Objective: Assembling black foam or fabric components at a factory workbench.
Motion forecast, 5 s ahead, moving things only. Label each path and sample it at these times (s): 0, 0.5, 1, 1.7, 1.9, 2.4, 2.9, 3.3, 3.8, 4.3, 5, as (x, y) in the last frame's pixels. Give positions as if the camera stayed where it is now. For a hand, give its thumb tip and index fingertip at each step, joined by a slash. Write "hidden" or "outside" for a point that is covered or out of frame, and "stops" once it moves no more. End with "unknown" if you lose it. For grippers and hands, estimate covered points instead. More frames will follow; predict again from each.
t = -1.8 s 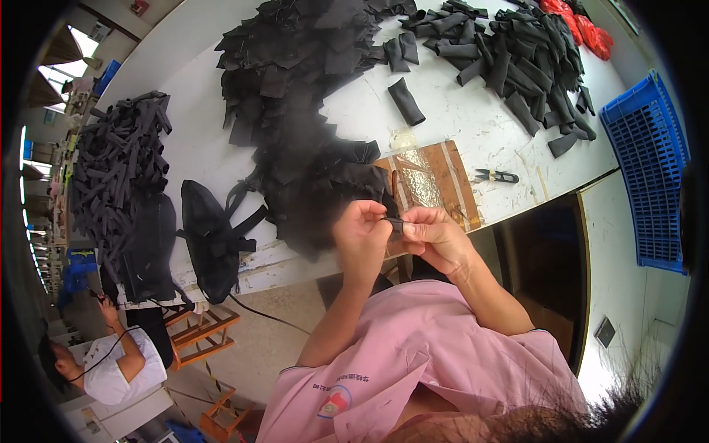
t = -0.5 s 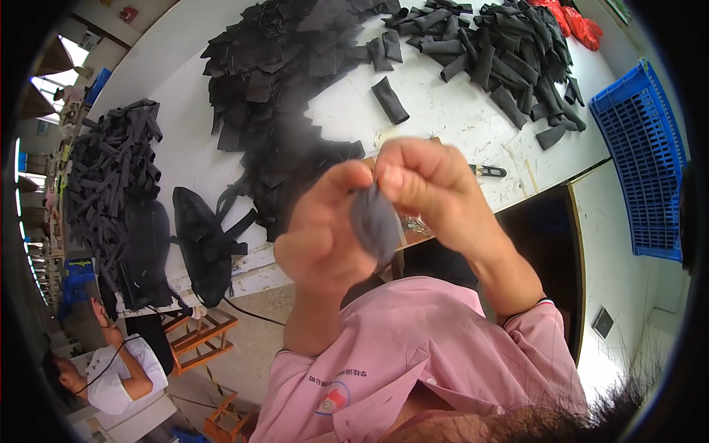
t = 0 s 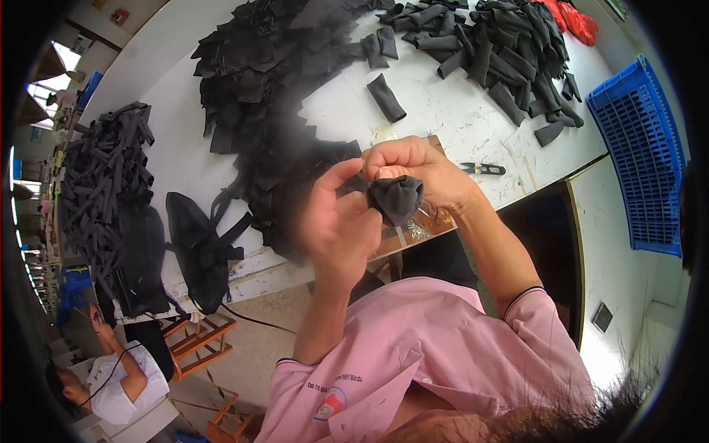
black fabric sleeve: (395, 197) (381, 189) (387, 192) (374, 191) (389, 192) (356, 192) (348, 189) (475, 47) stops
black fabric sleeve: hidden hidden hidden hidden hidden hidden hidden hidden (313, 194) (381, 231) (384, 221)
left hand: (374, 208)/(355, 167) (359, 189)/(357, 171) (397, 198)/(392, 183) (380, 193)/(380, 177) (385, 188)/(384, 176) (330, 196)/(331, 181) (332, 158)/(338, 148) (349, 147)/(346, 143) (293, 174)/(291, 173) (339, 232)/(346, 232) (364, 236)/(363, 231)
right hand: (375, 172)/(379, 188) (380, 181)/(383, 185) (383, 204)/(395, 199) (375, 204)/(388, 201) (383, 203)/(392, 199) (377, 205)/(394, 199) (382, 187)/(396, 190) (441, 144)/(422, 172) (368, 258)/(388, 230) (380, 241)/(389, 230) (386, 250)/(386, 235)

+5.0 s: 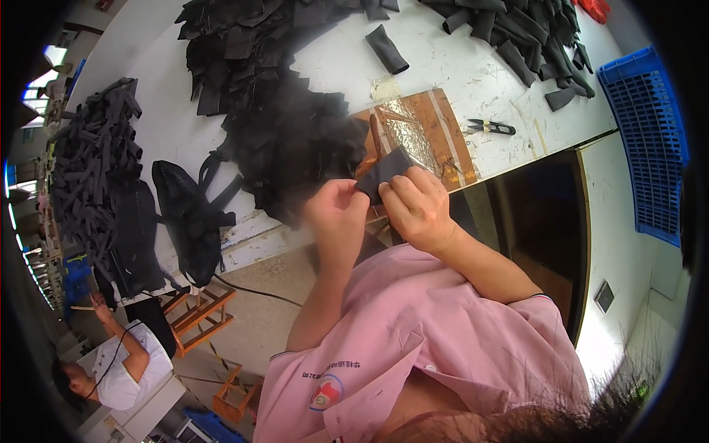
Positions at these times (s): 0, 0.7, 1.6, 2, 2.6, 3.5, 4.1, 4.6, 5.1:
black fabric sleeve: (384, 175) (375, 182) (382, 189) (375, 170) (355, 131) (363, 142) (382, 140) (354, 144) outside
left hand: (362, 191)/(361, 186) (360, 191)/(345, 174) (381, 197)/(373, 174) (360, 172)/(343, 161) (335, 126)/(343, 110) (345, 150)/(342, 140) (401, 143)/(393, 136) (305, 143)/(316, 129) (316, 99)/(311, 93)
right hand: (387, 206)/(387, 189) (384, 173)/(384, 167) (389, 182)/(393, 181) (375, 167)/(389, 156) (365, 106)/(374, 130) (371, 161)/(395, 150) (379, 159)/(386, 156) (367, 163)/(390, 155) (429, 45)/(405, 90)

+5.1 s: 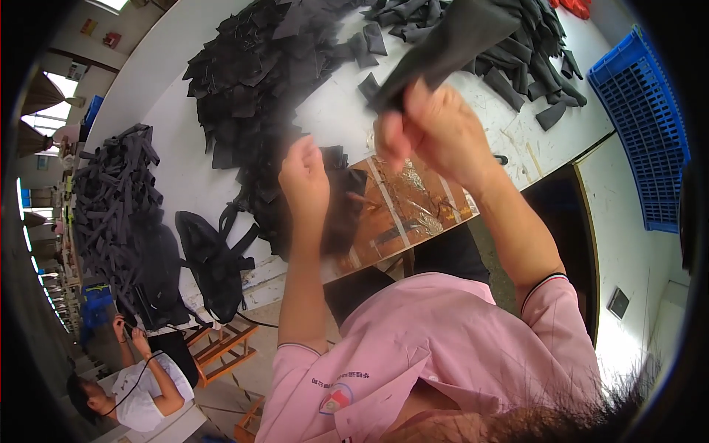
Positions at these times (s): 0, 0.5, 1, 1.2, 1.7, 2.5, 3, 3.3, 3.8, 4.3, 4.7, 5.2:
black fabric sleeve: hidden hidden (297, 188) (356, 223) (371, 234) (368, 237) (367, 230) (367, 233) (364, 222) (363, 195) (364, 197) (337, 198)
left hand: (317, 154)/(313, 148) (343, 169)/(336, 159) (289, 180)/(284, 171) (340, 224)/(335, 215) (357, 234)/(356, 235) (365, 239)/(362, 235) (361, 237)/(352, 228) (358, 241)/(348, 226) (356, 225)/(354, 220) (342, 195)/(351, 172) (342, 200)/(349, 180) (337, 203)/(334, 202)
right hand: (398, 111)/(385, 151) (419, 192)/(407, 219) (369, 246)/(382, 238) (353, 243)/(363, 220) (385, 244)/(384, 230) (371, 241)/(371, 229) (376, 236)/(379, 239) (378, 224)/(382, 234) (374, 227)/(383, 220) (367, 174)/(378, 195) (363, 178)/(378, 197) (361, 214)/(379, 188)

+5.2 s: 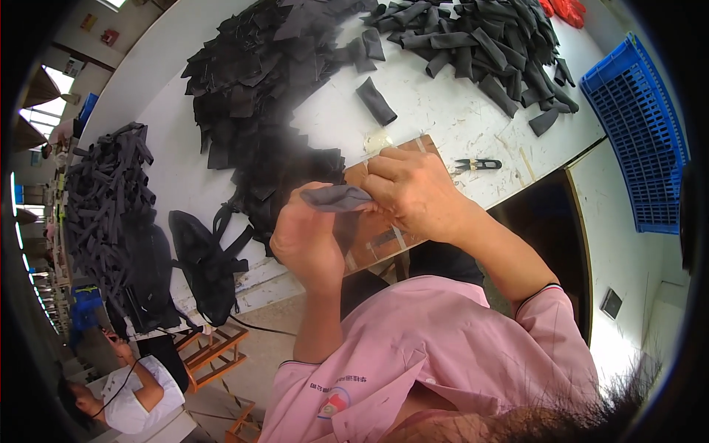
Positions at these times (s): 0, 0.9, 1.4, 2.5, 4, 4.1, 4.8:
black fabric sleeve: (336, 198) (370, 198) (345, 203) hidden hidden hidden hidden
black fabric sleeve: hidden hidden hidden (341, 206) (363, 232) (363, 237) (373, 243)
left hand: (336, 203)/(333, 203) (380, 202)/(374, 179) (313, 209)/(320, 194) (320, 215)/(318, 219) (354, 241)/(344, 230) (355, 243)/(344, 231) (373, 257)/(360, 223)
right hand: (360, 215)/(377, 190) (372, 206)/(383, 200) (363, 216)/(386, 208) (373, 253)/(379, 248) (370, 239)/(373, 232) (370, 236)/(372, 229) (384, 224)/(383, 236)

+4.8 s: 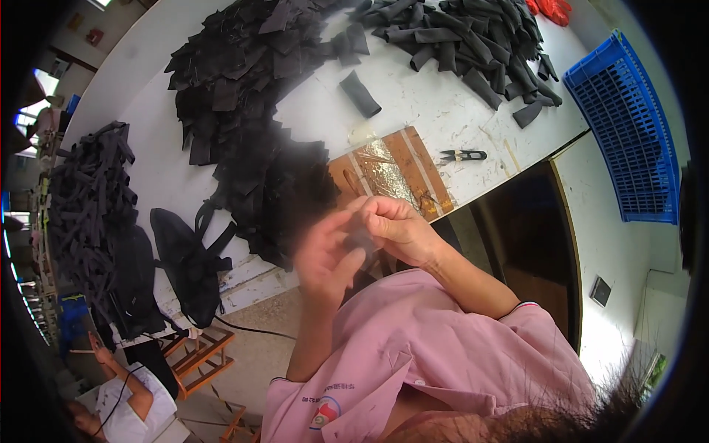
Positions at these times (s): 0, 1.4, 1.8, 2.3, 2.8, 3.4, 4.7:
black fabric sleeve: (360, 235) (344, 189) (335, 186) (366, 182) (359, 177) (338, 178) hidden
left hand: (360, 249)/(345, 214) (353, 195)/(337, 169) (329, 192)/(325, 178) (379, 191)/(374, 185) (371, 184)/(363, 174) (305, 172)/(313, 161) (343, 222)/(345, 222)
right hand: (371, 215)/(370, 227) (347, 171)/(353, 188) (349, 206)/(364, 172) (355, 200)/(360, 195) (354, 198)/(360, 193) (354, 197)/(374, 193) (376, 232)/(381, 220)

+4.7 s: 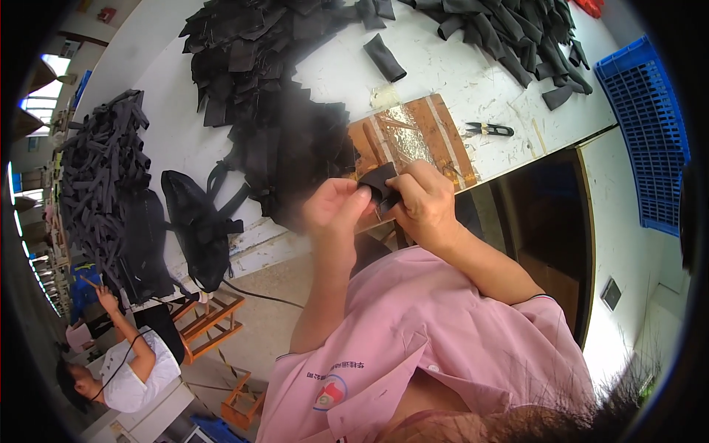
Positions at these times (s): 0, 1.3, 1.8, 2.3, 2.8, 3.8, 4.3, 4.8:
black fabric sleeve: (380, 186) (365, 201) (363, 187) (348, 205) (369, 151) (359, 146) (383, 149) (353, 151)
left hand: (362, 187)/(365, 186) (357, 217)/(343, 190) (352, 188)/(346, 179) (308, 203)/(349, 146) (354, 156)/(360, 122) (375, 151)/(369, 129) (397, 158)/(396, 153) (322, 155)/(330, 141)
right hand: (397, 200)/(403, 187) (372, 186)/(377, 201) (372, 196)/(380, 190) (368, 165)/(379, 167) (380, 138)/(384, 150) (374, 165)/(394, 161) (377, 170)/(381, 164) (370, 173)/(395, 166)

